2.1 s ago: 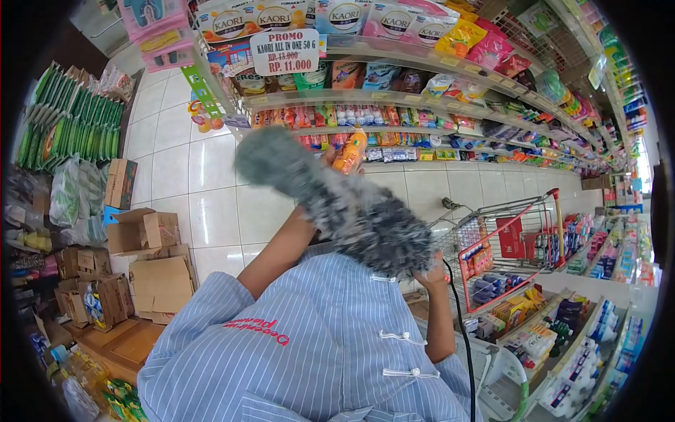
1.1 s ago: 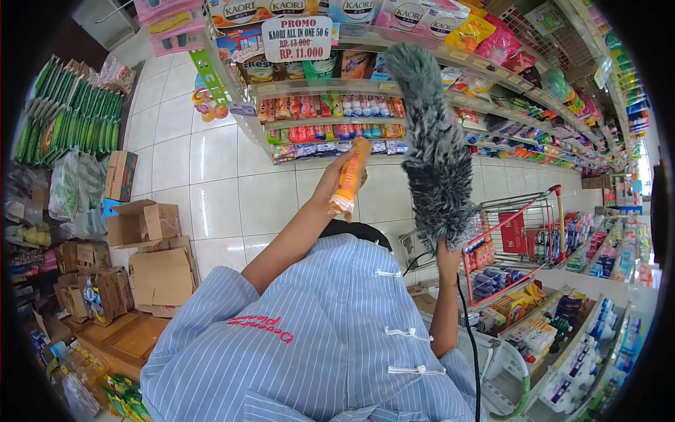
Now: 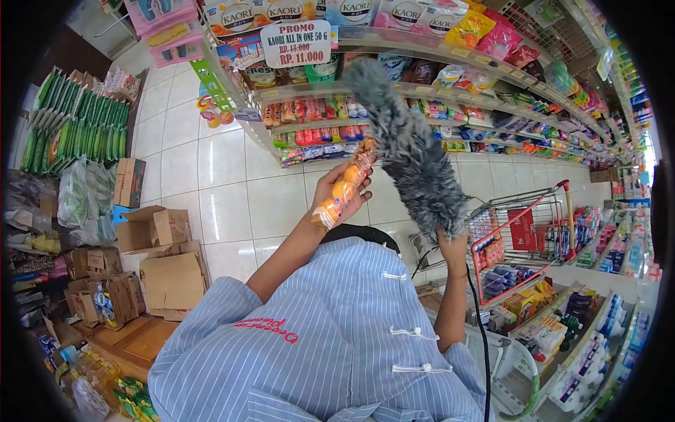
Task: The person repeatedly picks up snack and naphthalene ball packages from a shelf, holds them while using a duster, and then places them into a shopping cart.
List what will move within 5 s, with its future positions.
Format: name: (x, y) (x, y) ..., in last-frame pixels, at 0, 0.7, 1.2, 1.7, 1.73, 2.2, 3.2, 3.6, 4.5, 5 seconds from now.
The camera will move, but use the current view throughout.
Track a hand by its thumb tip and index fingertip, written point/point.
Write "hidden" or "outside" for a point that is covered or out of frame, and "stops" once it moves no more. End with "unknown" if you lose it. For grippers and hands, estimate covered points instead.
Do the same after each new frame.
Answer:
grey fluffy duster: (413, 158) (501, 199) (498, 244) (492, 261) (491, 259) (488, 257) (497, 266) (509, 317) (514, 295) (514, 297)
long orange naphthalene ball pack: (346, 185) (333, 173) (305, 125) (275, 107) (277, 106) (284, 109) (306, 104) hidden hidden hidden
left hand: (346, 162)/(363, 162) (325, 157)/(342, 162) (303, 116)/(305, 119) (283, 91)/(273, 90) (285, 91)/(274, 89) (293, 99)/(290, 93) (306, 105)/(311, 96) (352, 275)/(348, 268) (495, 228)/(501, 224) (496, 223)/(501, 220)
right hand: (436, 232)/(438, 224) (458, 248)/(457, 249) (477, 251)/(470, 269) (470, 267)/(473, 268) (470, 266)/(472, 267) (468, 262)/(471, 263) (477, 264)/(483, 268) (486, 313)/(493, 315) (496, 290)/(495, 294) (491, 292)/(493, 294)

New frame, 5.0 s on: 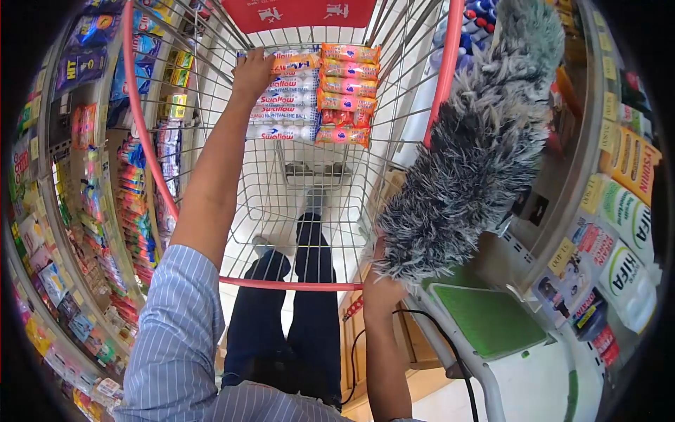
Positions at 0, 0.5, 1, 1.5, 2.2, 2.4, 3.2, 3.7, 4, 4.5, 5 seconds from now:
grey fluffy duster: (477, 164) (466, 169) (481, 264) (122, 397) (175, 405) (117, 375) (117, 382) (125, 379) (179, 382) (178, 390) (155, 388)
long orange naphthalene ball pack: (285, 63) (279, 122) outside outside outside outside (151, 421) (161, 415) (148, 411) outside (179, 417)
left hand: (274, 73)/(272, 57) (284, 117)/(287, 124) outside/(100, 416) (133, 416)/(132, 416) (147, 416)/(143, 419) (145, 418)/(141, 416) (143, 413)/(140, 411) (151, 404)/(150, 405) (148, 403)/(147, 406) (150, 421)/(146, 418) (154, 401)/(152, 401)
right hand: (376, 253)/(391, 243) (386, 250)/(409, 240) (371, 312)/(410, 304) outside/(177, 418) (171, 418)/(162, 411) (154, 398)/(145, 392) (159, 409)/(151, 402) (164, 403)/(157, 398) (191, 395)/(178, 388) (185, 402)/(176, 399) (180, 409)/(170, 407)

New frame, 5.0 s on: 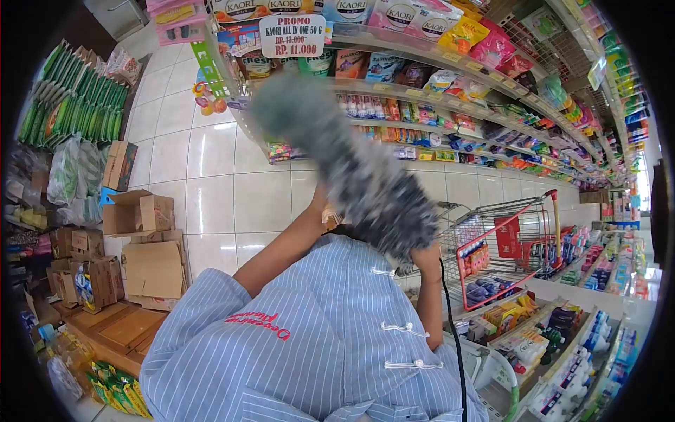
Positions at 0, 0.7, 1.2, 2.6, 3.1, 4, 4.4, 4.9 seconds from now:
grey fluffy duster: (359, 179) (348, 200) (488, 211) (484, 263) (486, 261) (492, 255) (542, 322) (521, 314)
long orange naphthalene ball pack: (330, 218) (361, 158) (320, 179) (267, 93) (270, 96) hidden hidden hidden
left hand: (344, 172)/(356, 173) (357, 173)/(370, 168) (314, 162)/(326, 172) (273, 88)/(268, 77) (274, 86)/(276, 79) (288, 241)/(285, 223) (267, 244)/(266, 239) (447, 203)/(447, 199)
right hand: (405, 239)/(411, 227) (412, 239)/(418, 230) (465, 234)/(460, 239) (472, 271)/(478, 266) (470, 271)/(478, 267) (479, 261)/(470, 269) (507, 322)/(509, 331) (500, 312)/(499, 319)

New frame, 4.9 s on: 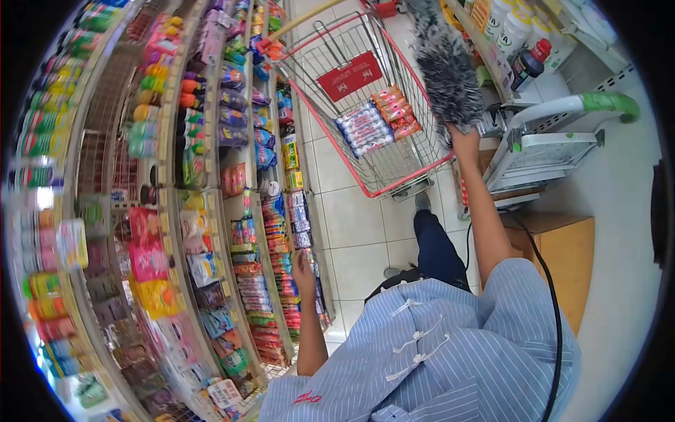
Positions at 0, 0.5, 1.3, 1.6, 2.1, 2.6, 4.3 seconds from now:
grey fluffy duster: (447, 72) (429, 66) (430, 73) (429, 70) (424, 66) (303, 176) (305, 337)
white and blue naphthalene ball pack: (373, 146) (373, 146) (376, 144) (373, 132) (313, 163) (258, 272) (268, 327)
left hand: (306, 258)/(304, 252) (381, 141)/(379, 134) (378, 143)/(373, 134) (378, 132)/(368, 132) (290, 147)/(309, 135) (235, 283)/(245, 269) (297, 351)/(290, 343)
right hand: (447, 123)/(461, 115) (424, 103)/(441, 100) (424, 107)/(435, 99) (425, 107)/(438, 103) (424, 101)/(434, 95) (375, 203)/(366, 190) (335, 305)/(325, 297)

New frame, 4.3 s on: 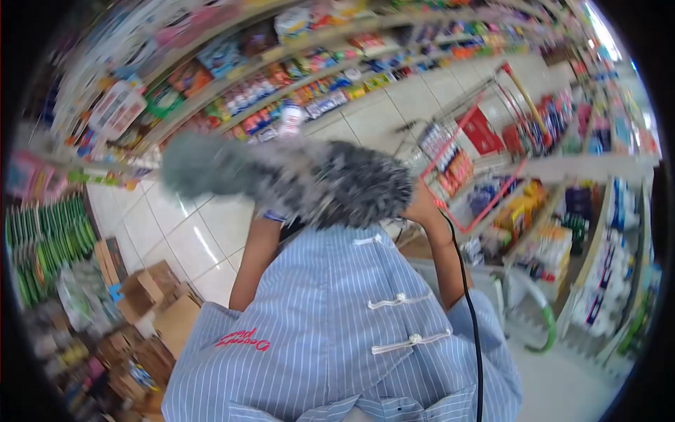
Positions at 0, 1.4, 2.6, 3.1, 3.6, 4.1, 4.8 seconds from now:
grey fluffy duster: (306, 181) (344, 126) (486, 148) (461, 166) (463, 180) (464, 175) (461, 173)
white and blue naphthalene ball pack: (288, 129) (296, 192) (256, 170) (236, 108) (233, 93) (233, 93) (306, 85)
left hand: (290, 182)/(294, 168) (286, 158)/(302, 156) (250, 161)/(256, 161) (235, 97)/(230, 99) (237, 86)/(224, 88) (237, 86)/(227, 87) (310, 94)/(322, 87)
right hand: (393, 204)/(391, 189) (400, 195)/(403, 178) (454, 181)/(456, 183) (450, 182)/(453, 186) (456, 196)/(457, 192) (455, 194)/(456, 190) (449, 199)/(453, 188)

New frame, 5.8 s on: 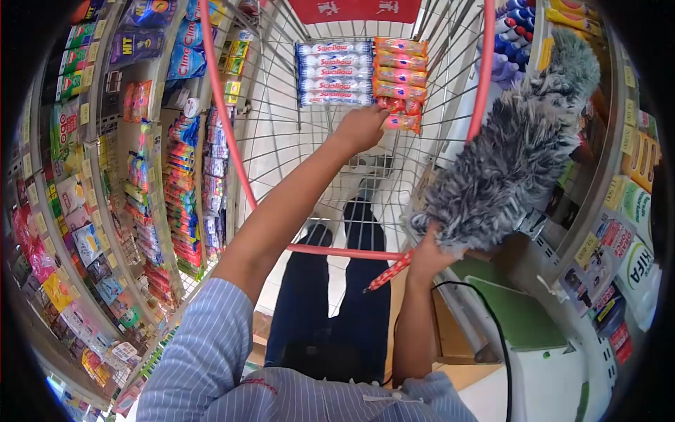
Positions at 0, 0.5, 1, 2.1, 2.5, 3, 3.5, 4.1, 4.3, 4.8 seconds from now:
grey fluffy duster: (508, 158) (509, 167) (518, 162) (164, 328) (179, 344) (180, 359) (189, 359) (158, 328) (137, 290) (229, 86)
orange pack of multicoloured balls: (400, 122) (396, 123) (284, 285) (179, 394) (183, 395) (183, 397) (191, 392) (168, 378) (152, 344) (115, 279)
left hand: (381, 131)/(384, 112) (382, 142)/(387, 121) (267, 315)/(307, 265) (170, 392)/(175, 389) (173, 391)/(175, 390) (170, 392)/(170, 389) (169, 381)/(171, 377) (138, 365)/(139, 354) (128, 337)/(134, 324) (97, 269)/(108, 253)
right hand: (434, 225)/(461, 226) (433, 230)/(448, 222) (437, 223)/(469, 216) (228, 369)/(219, 359) (235, 380)/(228, 371) (239, 396)/(233, 390) (241, 389)/(231, 383) (254, 376)/(249, 363) (270, 365)/(267, 351) (343, 259)/(363, 231)

